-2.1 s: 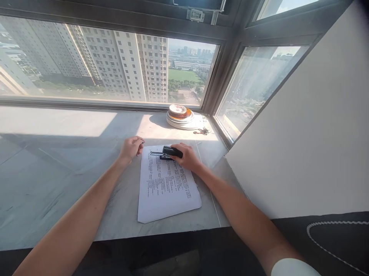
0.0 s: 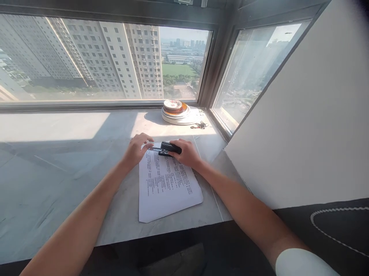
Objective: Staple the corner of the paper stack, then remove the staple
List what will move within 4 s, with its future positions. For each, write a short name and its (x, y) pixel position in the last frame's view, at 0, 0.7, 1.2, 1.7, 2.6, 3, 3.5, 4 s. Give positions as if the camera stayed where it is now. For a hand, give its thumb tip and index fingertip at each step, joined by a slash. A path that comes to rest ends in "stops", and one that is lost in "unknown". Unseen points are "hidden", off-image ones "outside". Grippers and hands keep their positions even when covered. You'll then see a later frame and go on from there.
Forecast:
black stapler with orange button: (169, 149) (170, 148) (170, 148) (167, 163) (183, 168) (160, 176) stops
stack of printed white paper: (168, 182) (168, 182) (168, 182) (168, 182) (168, 182) (168, 182) (177, 193) (121, 205)
left hand: (153, 144)/(153, 144) (158, 146)/(157, 147) (160, 149)/(158, 148) (161, 165)/(160, 156) (140, 144)/(142, 147) (141, 143)/(143, 147) (122, 131)/(126, 139) (44, 141)/(66, 150)
right hand: (169, 153)/(167, 146) (169, 151)/(168, 144) (170, 152)/(168, 144) (166, 163)/(162, 158) (183, 170)/(179, 159) (192, 149)/(195, 138) (172, 154)/(175, 142) (126, 159)/(131, 143)

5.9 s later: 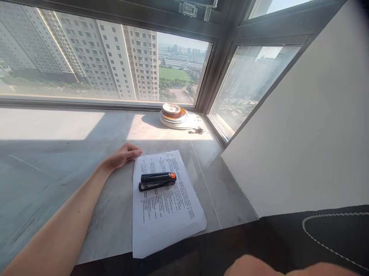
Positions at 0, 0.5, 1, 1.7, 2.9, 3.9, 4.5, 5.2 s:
black stapler with orange button: (157, 181) (157, 181) (157, 181) (147, 185) (185, 145) (181, 152) stops
stack of printed white paper: (165, 201) (165, 201) (165, 200) (164, 199) (157, 200) (163, 199) stops

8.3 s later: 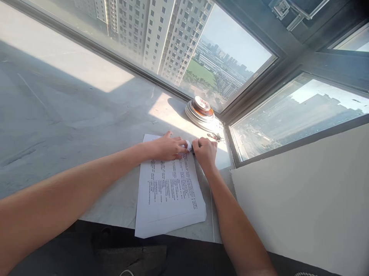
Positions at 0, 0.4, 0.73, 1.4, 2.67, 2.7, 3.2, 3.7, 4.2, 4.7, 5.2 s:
stack of printed white paper: (169, 184) (169, 185) (168, 185) (168, 185) (155, 191) (156, 191) (158, 192) (154, 191) (156, 188) stops
left hand: (181, 157)/(188, 156) (181, 157)/(189, 156) (181, 157)/(188, 156) (181, 156)/(183, 154) (174, 162)/(183, 161) (174, 162)/(184, 160) (176, 163)/(186, 161) (176, 163)/(190, 160) (178, 162)/(192, 168) stops
right hand: (196, 140)/(201, 150) (196, 140)/(200, 151) (196, 140)/(200, 151) (192, 141)/(192, 148) (202, 134)/(199, 144) stops

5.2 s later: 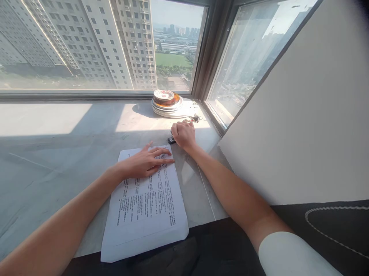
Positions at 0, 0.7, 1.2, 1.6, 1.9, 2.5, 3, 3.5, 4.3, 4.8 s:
left hand: (159, 165)/(175, 164) (163, 168)/(176, 167) (178, 192)/(186, 196) (179, 193)/(182, 197) (178, 194)/(181, 195) (179, 194)/(180, 196) (178, 194)/(179, 197) (178, 195)/(181, 197) (178, 196)/(178, 201) (169, 167)/(168, 169)

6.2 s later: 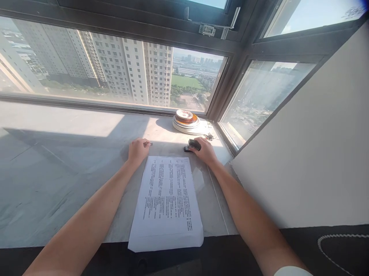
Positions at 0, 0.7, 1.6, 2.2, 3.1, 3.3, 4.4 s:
black stapler with orange button: (193, 146) (171, 163) (171, 162) (170, 162) (175, 161) (171, 165) (172, 166)
left hand: (148, 144)/(150, 145) (139, 144)/(142, 142) (161, 138)/(164, 145) (151, 134)/(160, 140) (158, 140)/(160, 137) (165, 142)/(167, 136) (141, 146)/(142, 146)
right hand: (190, 148)/(192, 143) (171, 166)/(172, 159) (184, 144)/(180, 151) (171, 166)/(170, 159) (174, 164)/(174, 155) (170, 166)/(170, 159) (207, 147)/(205, 149)

